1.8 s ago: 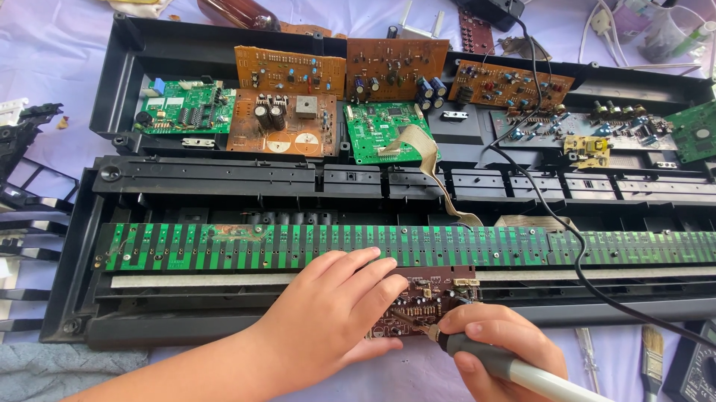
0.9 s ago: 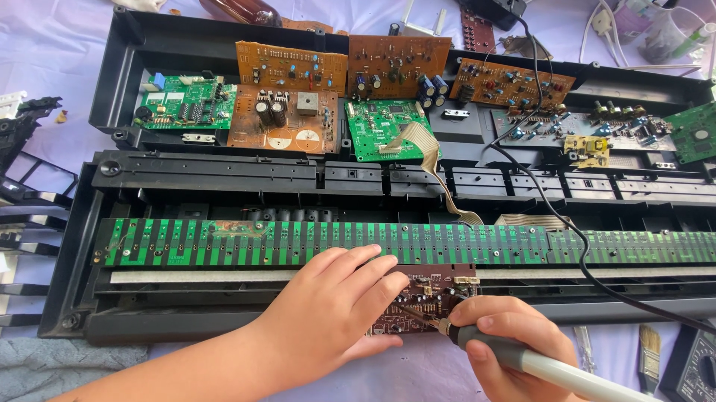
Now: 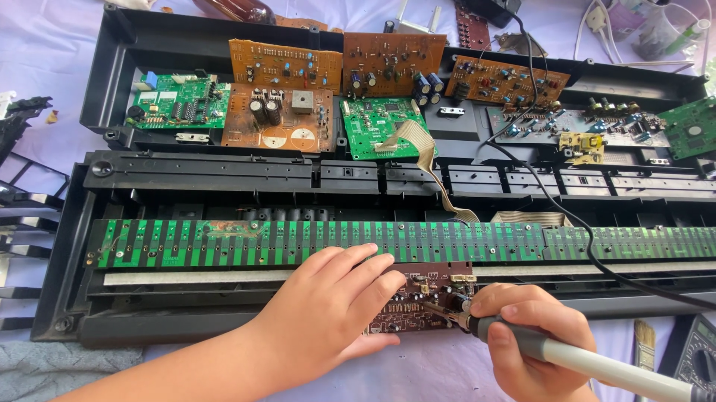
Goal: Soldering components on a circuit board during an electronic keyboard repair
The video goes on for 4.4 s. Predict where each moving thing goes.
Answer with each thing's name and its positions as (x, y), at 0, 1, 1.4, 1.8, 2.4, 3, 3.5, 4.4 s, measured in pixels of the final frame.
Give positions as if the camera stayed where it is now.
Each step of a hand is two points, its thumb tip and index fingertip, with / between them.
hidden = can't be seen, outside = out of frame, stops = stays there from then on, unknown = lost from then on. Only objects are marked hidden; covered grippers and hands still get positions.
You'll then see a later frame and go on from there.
grey and white soldering iron: (550, 349) (537, 352) (548, 326) (563, 310) (538, 326) (536, 328) (509, 335) (520, 332)
right hand: (499, 327)/(513, 315) (481, 339)/(498, 319) (498, 314)/(514, 298) (516, 291)/(531, 288) (486, 322)/(498, 301) (483, 327)/(496, 303) (451, 349)/(464, 312) (464, 332)/(477, 314)

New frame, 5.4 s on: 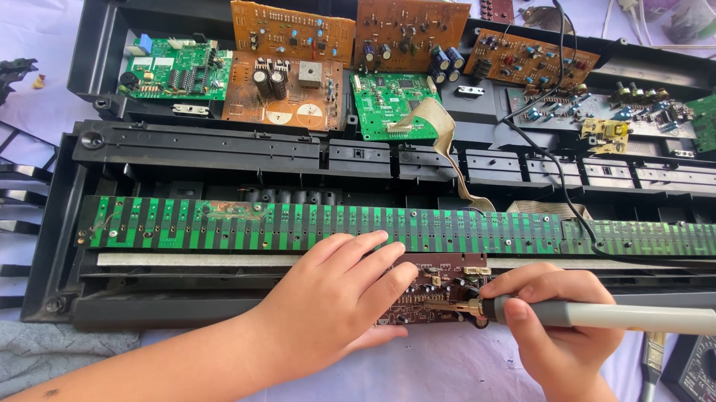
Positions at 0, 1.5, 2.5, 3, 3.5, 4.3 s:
grey and white soldering iron: (573, 315) (573, 322) (544, 331) (559, 320) (574, 329) (587, 335)
right hand: (513, 299)/(527, 298) (514, 304)/(527, 297) (489, 341)/(499, 310) (505, 321)/(511, 303) (520, 319)/(522, 308) (541, 317)/(545, 312)

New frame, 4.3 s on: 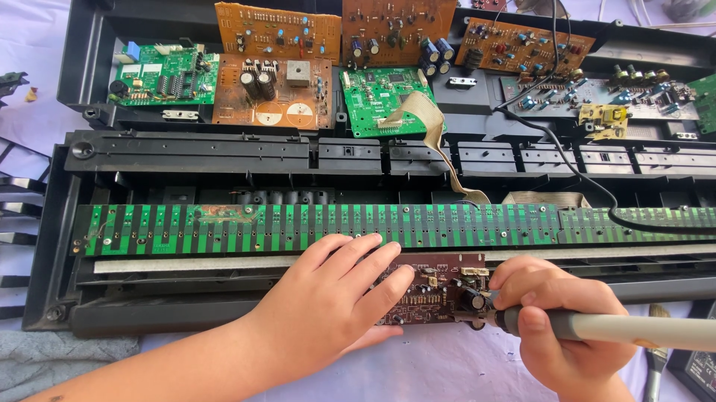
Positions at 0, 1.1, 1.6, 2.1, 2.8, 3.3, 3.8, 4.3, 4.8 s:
grey and white soldering iron: (580, 326) (587, 341) (589, 340) (589, 340) (611, 348) (599, 340) (607, 339) (601, 349) (569, 348)
right hand: (533, 310)/(538, 304) (535, 329)/(539, 308) (544, 327)/(548, 303) (541, 324)/(543, 302) (569, 335)/(586, 310) (550, 325)/(565, 298) (560, 327)/(575, 298) (554, 346)/(562, 308) (517, 339)/(524, 311)

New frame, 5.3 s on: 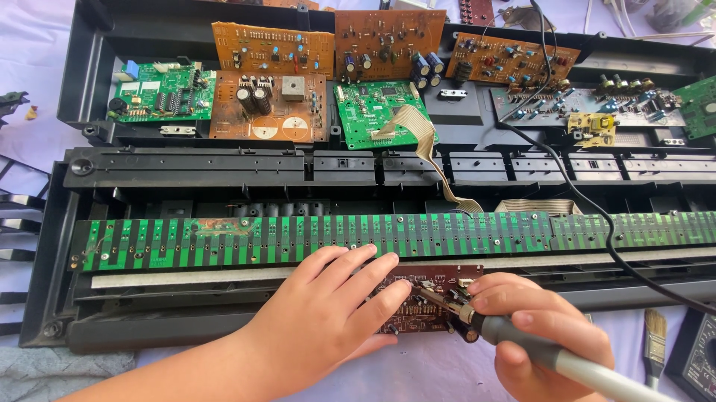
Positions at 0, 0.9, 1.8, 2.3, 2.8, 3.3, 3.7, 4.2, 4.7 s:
grey and white soldering iron: (564, 362) (549, 377) (516, 370) (494, 387) (497, 370) (483, 372) (488, 390) (467, 384) (590, 395)
right hand: (514, 355)/(526, 321) (499, 370)/(506, 336) (466, 374)/(468, 336) (435, 378)/(446, 344) (435, 363)/(445, 330) outside/(471, 353) (440, 390)/(444, 351) outside/(469, 388) (549, 372)/(554, 351)

